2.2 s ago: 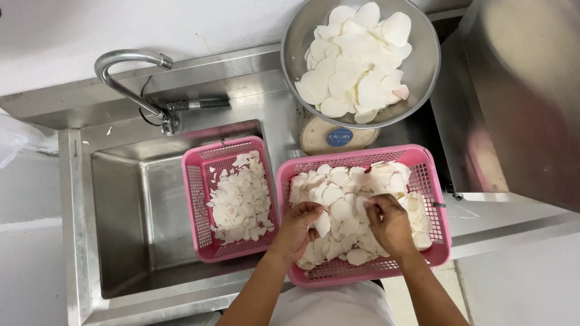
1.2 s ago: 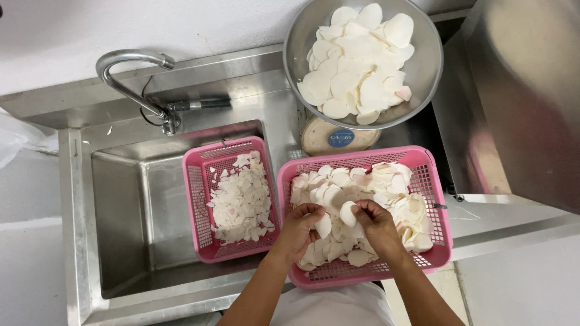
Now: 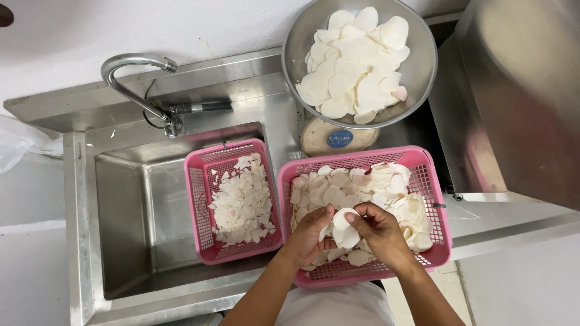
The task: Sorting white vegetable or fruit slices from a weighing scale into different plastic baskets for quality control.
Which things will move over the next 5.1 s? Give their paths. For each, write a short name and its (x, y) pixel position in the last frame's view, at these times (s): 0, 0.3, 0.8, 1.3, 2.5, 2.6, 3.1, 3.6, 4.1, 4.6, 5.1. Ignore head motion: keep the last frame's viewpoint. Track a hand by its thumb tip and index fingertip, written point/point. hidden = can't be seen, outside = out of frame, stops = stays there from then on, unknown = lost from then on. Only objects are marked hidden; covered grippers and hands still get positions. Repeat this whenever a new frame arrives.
bunch of white slices: (343, 229) (342, 231) (345, 228) (344, 228) (341, 229) (341, 230) (336, 229) (337, 228) (340, 232) (333, 233) (320, 233)
left hand: (332, 202)/(343, 215) (330, 200)/(344, 215) (344, 223)/(342, 217) (345, 224)/(342, 222) (339, 218)/(338, 220) (344, 223)/(337, 222) (334, 211)/(342, 216) (332, 212)/(336, 208) (333, 226)/(339, 218) (335, 212)/(339, 217) (316, 207)/(326, 214)
right hand: (349, 218)/(351, 220) (347, 218)/(349, 222) (355, 215)/(350, 215) (352, 219)/(347, 212) (346, 221)/(341, 220) (347, 222)/(343, 223) (344, 226)/(341, 227) (355, 219)/(348, 218) (350, 220)/(344, 217) (343, 229)/(344, 221) (348, 197)/(347, 193)

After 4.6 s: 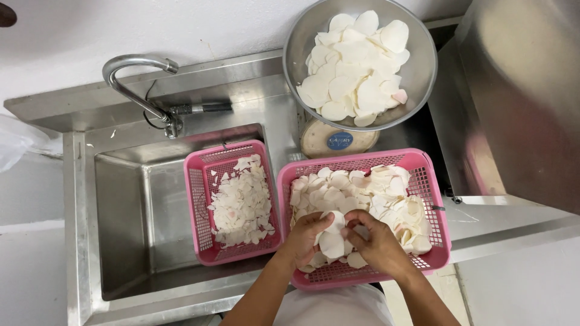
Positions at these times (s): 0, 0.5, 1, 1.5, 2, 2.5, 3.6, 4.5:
bunch of white slices: (332, 235) (319, 235) (306, 225) (320, 237) (329, 238) (329, 236) hidden hidden
round white slice: hidden hidden (346, 205) (338, 225) (342, 227) (339, 224) hidden hidden
left hand: (334, 215)/(338, 220) (316, 210)/(325, 217) (305, 207)/(309, 204) (318, 207)/(322, 199) (336, 224)/(335, 224) (333, 221)/(329, 222) (317, 225)/(314, 207) (320, 236)/(324, 225)
right hand: (342, 231)/(344, 224) (347, 200)/(346, 196) (353, 202)/(353, 199) (337, 224)/(337, 212) (341, 224)/(339, 221) (342, 226)/(338, 222) (363, 217)/(363, 204) (330, 200)/(326, 183)

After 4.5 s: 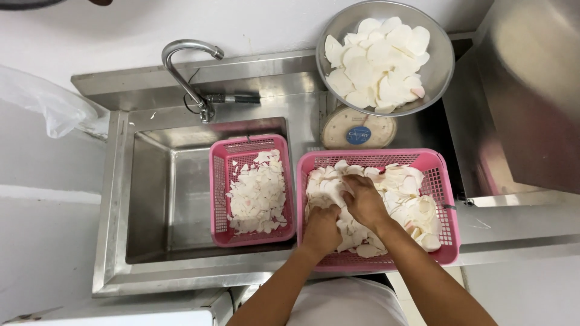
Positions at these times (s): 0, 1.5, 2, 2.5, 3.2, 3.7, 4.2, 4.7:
bunch of white slices: hidden hidden hidden hidden (384, 210) (379, 196) (379, 197) (395, 122)

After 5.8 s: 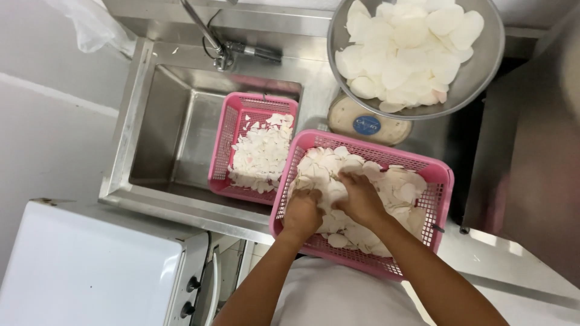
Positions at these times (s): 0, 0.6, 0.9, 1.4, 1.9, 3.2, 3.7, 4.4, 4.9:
bunch of white slices: hidden (345, 198) (354, 199) (352, 195) (334, 184) (209, 133) (220, 132) (216, 137) (216, 140)
left hand: (322, 213)/(318, 199) (338, 210)/(334, 187) (355, 205)/(352, 193) (343, 205)/(342, 183) (335, 183)/(329, 167) (201, 127)/(201, 124) (207, 128)/(201, 125) stops
right hand: (333, 207)/(338, 179) (344, 208)/(341, 193) (364, 186)/(356, 184) (371, 188)/(369, 182) (335, 199)/(347, 193) (213, 136)/(221, 125) (223, 121)/(226, 119) (229, 142)/(228, 134) (219, 139)/(224, 129)

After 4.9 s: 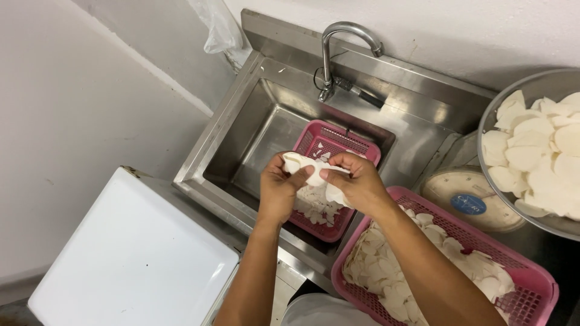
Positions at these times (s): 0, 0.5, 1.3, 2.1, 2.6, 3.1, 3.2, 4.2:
bunch of white slices: (316, 174) (479, 143) (560, 163) (562, 167) hidden hidden hidden hidden
small stack of white slices: hidden (514, 163) (560, 210) (572, 248) (461, 241) (414, 235) (414, 230) hidden
left hand: (315, 164)/(303, 157) (458, 139)/(466, 127) outside (572, 154)/(545, 131) (467, 258)/(456, 242) (413, 240)/(405, 229) (417, 242)/(408, 229) (379, 269)/(385, 267)
right hand: (321, 174)/(326, 165) (520, 155)/(544, 147) (559, 177)/outside outside (470, 223)/(476, 215) (439, 228)/(435, 220) (432, 230)/(428, 225) (411, 253)/(409, 250)

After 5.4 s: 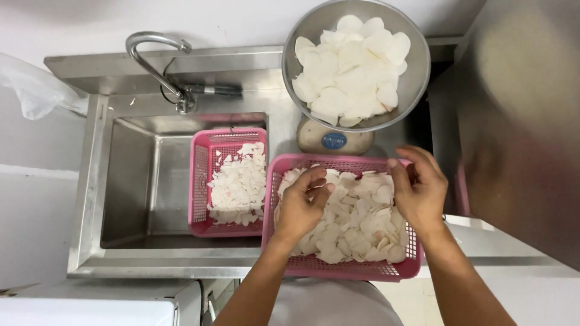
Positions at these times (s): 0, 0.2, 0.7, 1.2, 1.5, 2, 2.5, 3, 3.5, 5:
bunch of white slices: hidden hidden hidden (356, 191) (335, 207) (327, 213) (306, 213) (236, 212) (206, 191) (210, 193)
left hand: (328, 188)/(320, 172) (325, 190)/(322, 180) (331, 217)/(334, 210) (327, 218)/(325, 205) (337, 214)/(336, 206) (330, 218)/(326, 207) (314, 217)/(307, 201) (247, 212)/(229, 206) (214, 187)/(208, 179) (219, 188)/(215, 178)
right hand: (391, 162)/(394, 154) (385, 190)/(382, 180) (369, 196)/(377, 180) (363, 197)/(358, 194) (347, 206)/(342, 209) (335, 208)/(336, 198) (333, 188)/(329, 188) (248, 205)/(252, 198) (253, 182)/(249, 174) (218, 185)/(222, 188)

